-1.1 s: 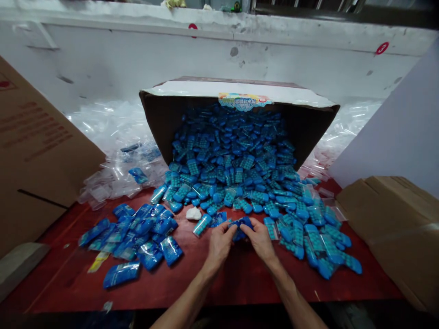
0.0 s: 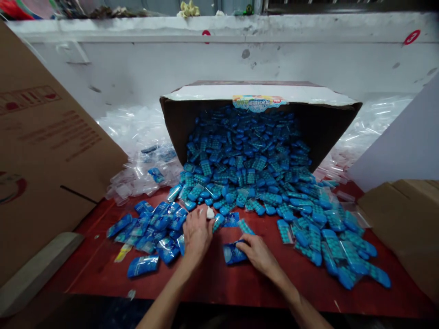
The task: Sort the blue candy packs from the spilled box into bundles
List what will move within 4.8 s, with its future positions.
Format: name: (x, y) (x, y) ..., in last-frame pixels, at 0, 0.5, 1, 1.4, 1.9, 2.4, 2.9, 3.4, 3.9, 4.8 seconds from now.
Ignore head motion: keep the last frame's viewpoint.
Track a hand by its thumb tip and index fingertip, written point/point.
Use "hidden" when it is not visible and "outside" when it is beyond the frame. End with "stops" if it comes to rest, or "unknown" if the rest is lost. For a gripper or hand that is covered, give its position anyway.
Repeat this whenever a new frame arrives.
blue pack of teal candies: (245, 228) (245, 228) (245, 228) (245, 228) (245, 228) (245, 228) (258, 227) (255, 241) (251, 245) (252, 249)
blue printed wrapper sleeve: (235, 253) (239, 235) (236, 242) (230, 242) (235, 247) (238, 249) (234, 244) stops
left hand: (214, 219)/(210, 210) (233, 228)/(230, 222) (236, 234)/(236, 242) (228, 234)/(227, 245) (231, 237)/(232, 249) (236, 243)/(235, 249) (228, 238)/(228, 246) (226, 236)/(227, 243) (226, 238)/(227, 244) (228, 235)/(227, 236)
right hand: (238, 243)/(241, 249) (246, 229)/(246, 236) (241, 238)/(238, 241) (241, 228)/(243, 219) (247, 227)/(245, 221) (240, 239)/(240, 228) (258, 236)/(255, 223) (254, 253)/(248, 237) (255, 255)/(246, 238) (254, 259)/(248, 241)

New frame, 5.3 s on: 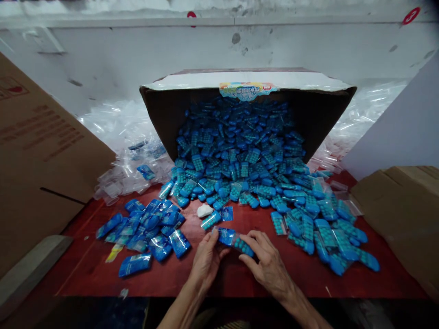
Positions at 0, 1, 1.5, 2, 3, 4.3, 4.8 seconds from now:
blue printed wrapper sleeve: (227, 214) (227, 214) (227, 214) (227, 214) (229, 224) (232, 237) (227, 236)
left hand: (220, 231)/(220, 232) (231, 239)/(237, 235) (233, 242)/(242, 239) (144, 229)/(170, 218) (218, 228)/(218, 229) (227, 235)/(227, 240) (225, 236)/(227, 236)
right hand: (245, 254)/(239, 236) (238, 259)/(237, 221) (241, 255)/(234, 225) (234, 236)/(230, 227) (233, 221)/(231, 216) (228, 232)/(223, 220) (226, 235)/(228, 236)

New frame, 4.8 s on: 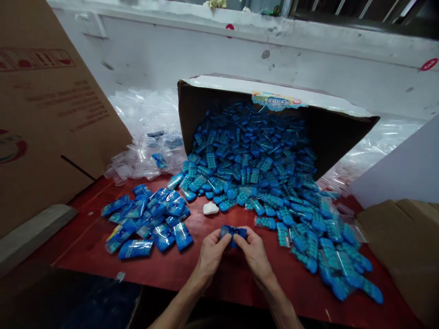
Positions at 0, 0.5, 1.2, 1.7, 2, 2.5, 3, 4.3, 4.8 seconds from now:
blue pack of teal candies: (265, 222) (265, 222) (265, 222) (265, 222) (265, 222) (261, 225) (251, 251) (244, 252) (242, 245)
blue printed wrapper sleeve: (233, 236) (233, 238) (236, 240) (232, 244) (225, 244) (229, 241) (229, 243) (231, 237) (238, 240)
left hand: (232, 235)/(233, 236) (232, 235)/(233, 241) (232, 234)/(232, 249) (224, 237)/(224, 248) (216, 236)/(216, 249) (221, 232)/(219, 247) (223, 234)/(223, 247) (234, 243)/(240, 245) (238, 247)/(245, 249)
right hand: (234, 234)/(235, 236) (236, 235)/(232, 242) (243, 233)/(235, 244) (251, 247)/(247, 237) (266, 234)/(262, 224) (263, 229)/(260, 225) (254, 256)/(247, 246) (250, 260)/(245, 230) (249, 258)/(240, 230)

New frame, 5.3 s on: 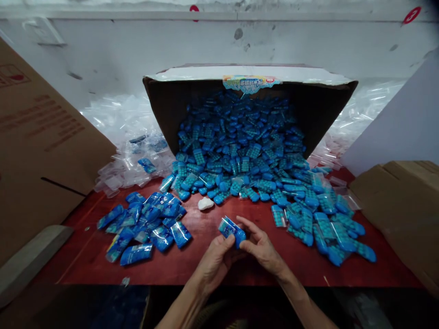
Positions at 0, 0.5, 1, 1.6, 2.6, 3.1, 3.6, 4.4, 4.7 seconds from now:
blue pack of teal candies: (235, 233) (234, 236) (223, 234) hidden hidden hidden hidden hidden hidden
blue printed wrapper sleeve: (230, 229) (230, 233) (221, 233) hidden hidden hidden hidden hidden hidden
pile of wrapped blue candy packs: (146, 224) (146, 224) (146, 224) (142, 227) (105, 221) (96, 253) hidden hidden hidden
left hand: (234, 236)/(243, 232) (235, 235)/(243, 235) (227, 237)/(239, 240) (145, 207)/(142, 199) (55, 268)/(65, 256) (87, 260)/(96, 247) (87, 288)/(92, 278) (164, 183)/(156, 180) (166, 181)/(167, 181)
right hand: (240, 245)/(238, 218) (239, 252)/(239, 217) (232, 243)/(230, 226) (164, 239)/(163, 215) (95, 248)/(96, 228) (77, 279)/(93, 252) (162, 229)/(155, 225) (191, 224)/(191, 222) (183, 202)/(177, 201)

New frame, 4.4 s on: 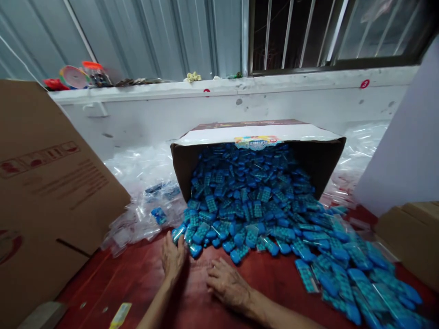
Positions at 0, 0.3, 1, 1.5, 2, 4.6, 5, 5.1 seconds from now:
wrapped blue candy pack: (158, 216) (158, 216) (158, 216) (158, 216) (158, 216) (157, 229) (196, 259) (213, 271)
bunch of loose blue and teal candy packs: (204, 235) (210, 237) (247, 238) (261, 240) (261, 253) hidden hidden hidden
left hand: (181, 234)/(171, 229) (182, 231)/(182, 230) (231, 219)/(228, 212) (264, 223)/(259, 212) (251, 261)/(247, 248) (156, 236)/(161, 229) (190, 248)/(201, 255) (206, 259)/(217, 265)
right hand: (210, 289)/(209, 286) (201, 258)/(194, 256) (238, 238)/(228, 230) (265, 233)/(259, 218) (267, 298)/(255, 274) unknown

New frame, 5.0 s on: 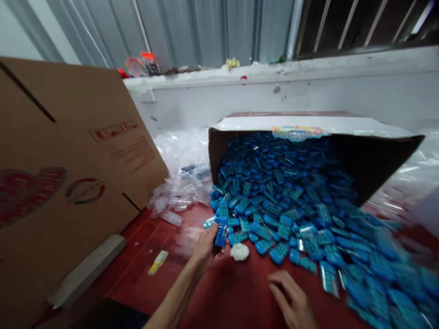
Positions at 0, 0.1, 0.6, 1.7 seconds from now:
wrapped blue candy pack: (221, 232) (235, 245) (263, 269) (279, 290)
left hand: (217, 222)/(225, 231) (230, 234)/(239, 242) (271, 280)/(272, 263) (277, 294)/(267, 270)
right hand: (271, 280)/(266, 276) (270, 268)/(264, 260) (273, 264)/(269, 252) (296, 303)/(290, 276)

